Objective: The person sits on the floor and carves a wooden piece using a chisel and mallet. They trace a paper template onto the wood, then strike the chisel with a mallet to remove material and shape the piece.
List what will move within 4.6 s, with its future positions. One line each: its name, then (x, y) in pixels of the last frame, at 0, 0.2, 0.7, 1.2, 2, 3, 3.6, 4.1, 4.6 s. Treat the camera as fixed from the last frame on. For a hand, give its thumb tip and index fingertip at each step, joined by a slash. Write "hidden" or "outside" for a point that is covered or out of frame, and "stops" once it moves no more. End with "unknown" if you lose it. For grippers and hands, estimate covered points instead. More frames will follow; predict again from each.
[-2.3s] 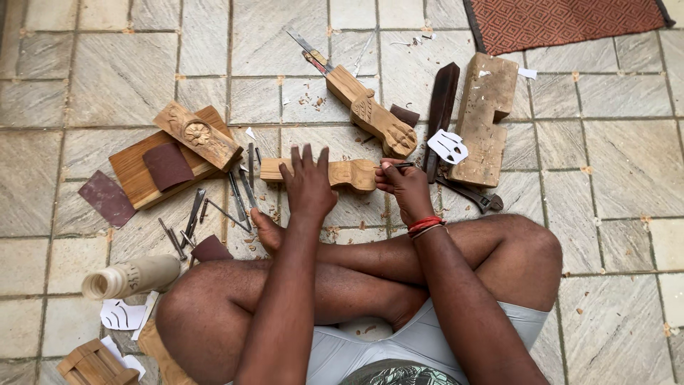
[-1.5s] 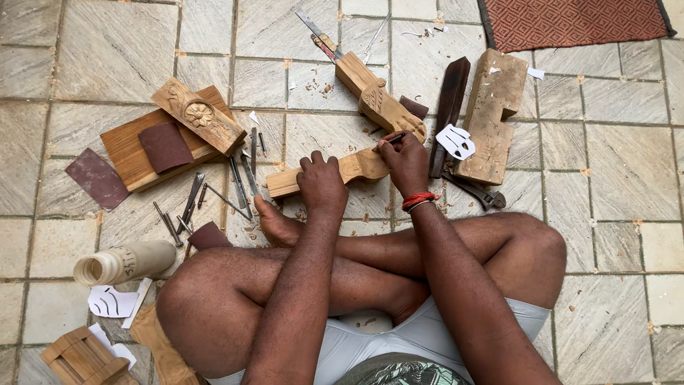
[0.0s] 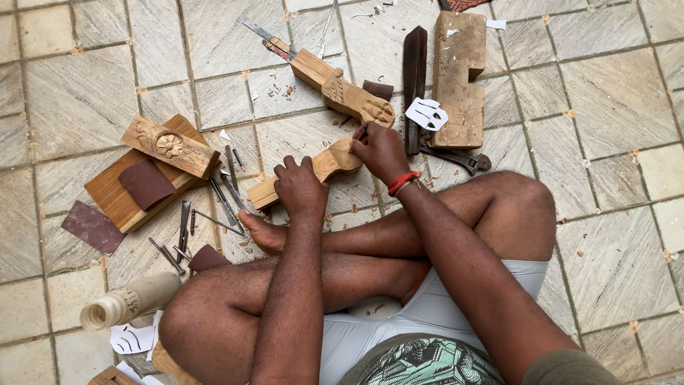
white paper paw template: (426, 113) (426, 113) (426, 113) (426, 113) (426, 113) (435, 96) (350, 160) (344, 149) (348, 161)
black pen: (361, 133) (372, 147) (348, 121) (353, 123) (365, 135) (462, 108) (374, 140) (375, 142) (378, 149)
left hand: (321, 188)/(304, 169) (319, 187)/(305, 168) (320, 188)/(303, 167) (321, 187)/(303, 166) (319, 186)/(303, 164) (308, 183)/(299, 154) (342, 181)/(342, 168) (332, 164)/(329, 153) (341, 179)/(338, 165)
right hand: (353, 142)/(359, 140) (365, 158)/(369, 155) (342, 130)/(350, 128) (346, 132)/(353, 130) (357, 145)/(363, 143) (444, 109)/(448, 106) (362, 149)/(362, 142) (364, 149)/(361, 143) (365, 157)/(365, 150)

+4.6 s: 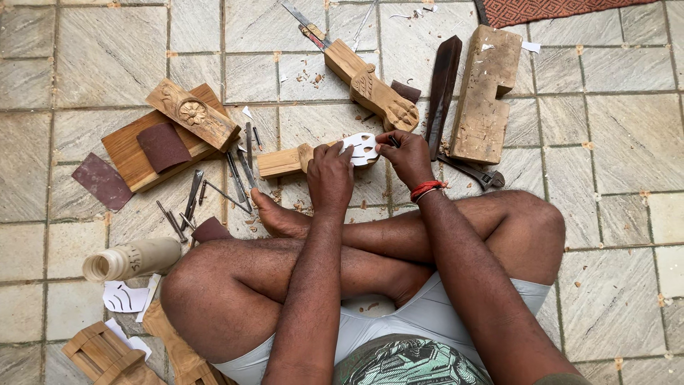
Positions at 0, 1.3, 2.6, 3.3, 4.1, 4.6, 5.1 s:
black pen: (391, 141) (387, 144) (387, 147) (418, 126) (372, 130) (370, 106) (356, 125)
left hand: (350, 166)/(349, 151) (360, 172)/(350, 154) (368, 166)/(358, 152) (371, 161)/(360, 148) (369, 159)/(358, 147) (371, 159)/(357, 152) (363, 163)/(358, 164)
right hand: (378, 147)/(378, 140) (377, 148)/(375, 142) (373, 150)/(377, 142) (443, 101)/(408, 115) (357, 135)/(359, 130) (352, 106)/(349, 105) (349, 140)/(353, 135)

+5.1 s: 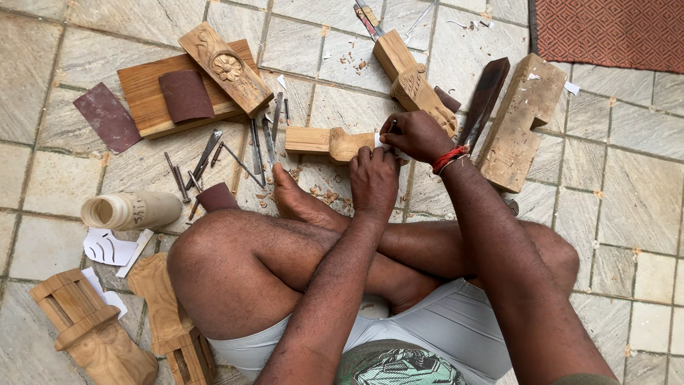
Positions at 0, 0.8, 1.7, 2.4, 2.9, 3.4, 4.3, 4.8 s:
white paper paw template: (382, 141) (381, 142) (390, 148) (379, 141) (380, 141) (392, 143) (397, 147) (397, 146)
black pen: (392, 126) (387, 126) (404, 128) (388, 139) (386, 140) (412, 140) (420, 156) (418, 155)
left hand: (388, 165)/(382, 165) (390, 164)/(381, 162) (397, 162)/(370, 134) (393, 159)/(358, 126) (393, 159)/(359, 126) (400, 165)/(386, 143) (395, 162)/(389, 150) (396, 162)/(390, 151)
right hand: (381, 139)/(386, 135) (383, 139)/(387, 138) (394, 134)/(396, 136) (380, 154)/(384, 149) (382, 152)/(384, 148) (406, 150)/(409, 150) (410, 157)/(411, 160) (410, 156)/(410, 158)

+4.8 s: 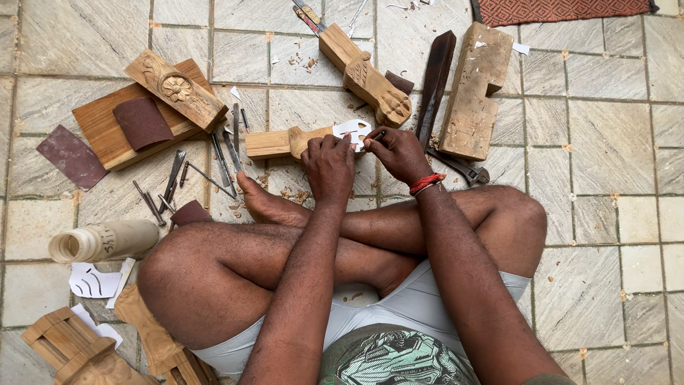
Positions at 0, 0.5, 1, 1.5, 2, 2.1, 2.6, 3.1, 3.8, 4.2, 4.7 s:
black pen: (374, 138) (377, 135) (380, 135) (379, 128) (373, 129) (373, 129) (378, 126) (377, 128) (377, 122) stops
right hand: (365, 141)/(368, 142) (367, 138)/(370, 140) (370, 140)/(375, 142) (372, 130)/(374, 132) (364, 133)/(367, 131) (365, 130)/(368, 130) (370, 128)/(372, 130) (367, 130)/(371, 133) (370, 123)/(370, 122) stops

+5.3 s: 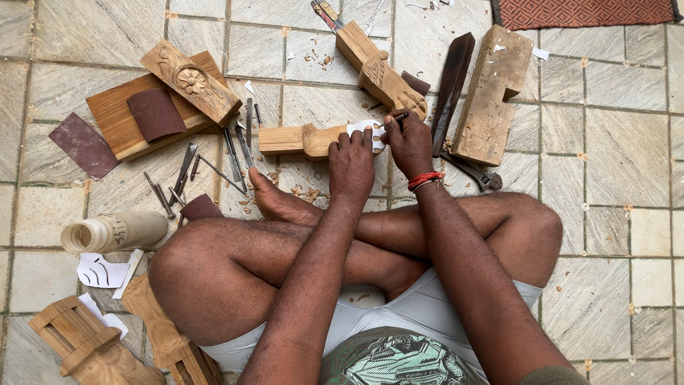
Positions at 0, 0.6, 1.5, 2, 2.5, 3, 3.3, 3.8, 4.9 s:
plain shaped wooden furniture leg: (318, 140) (319, 141) (321, 139) (321, 139) (324, 137) (373, 158) (369, 171) stops
white paper paw template: (367, 133) (368, 132) (371, 134) (421, 158) (394, 169) stops
black pen: (397, 119) (392, 119) (405, 119) (445, 149) (457, 173) (435, 226) (409, 217) stops
left hand: (362, 154)/(364, 128) (363, 153)/(364, 128) (358, 151)/(365, 128) (315, 145)/(330, 158) (328, 129)/(322, 136) (381, 173)/(371, 148) (374, 169)/(366, 160) stops
right hand: (387, 117)/(388, 121) (383, 118)/(383, 121) (401, 124)/(402, 121) (436, 162)/(445, 149) (452, 168)/(439, 176) (422, 226)/(417, 217) (396, 217)/(393, 213) (395, 216)/(393, 214) (390, 219)/(391, 217)

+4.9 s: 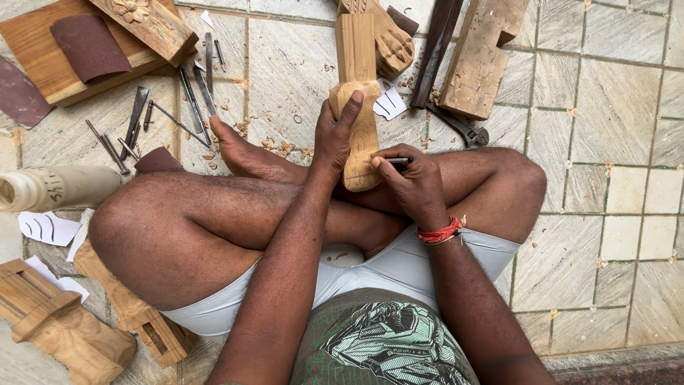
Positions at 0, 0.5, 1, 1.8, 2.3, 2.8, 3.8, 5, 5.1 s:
black pen: (393, 160) (387, 152) (392, 160) (405, 176) (405, 177) (396, 183) (393, 160) (392, 182) (392, 182)
left hand: (357, 97)/(348, 94) (337, 92)/(347, 93) (338, 91)/(346, 95) (345, 92)/(346, 93) (337, 96)/(347, 92) (332, 95)/(349, 93) (338, 98)/(360, 97) (329, 97)/(347, 95) (330, 97)/(345, 95)
right hand: (374, 161)/(374, 158) (375, 153)/(371, 152) (377, 159)/(372, 161) (394, 175)/(389, 169) (388, 176)/(385, 171) (378, 181)/(377, 176) (380, 159)/(376, 155) (378, 184)/(376, 179) (377, 182)/(375, 179)

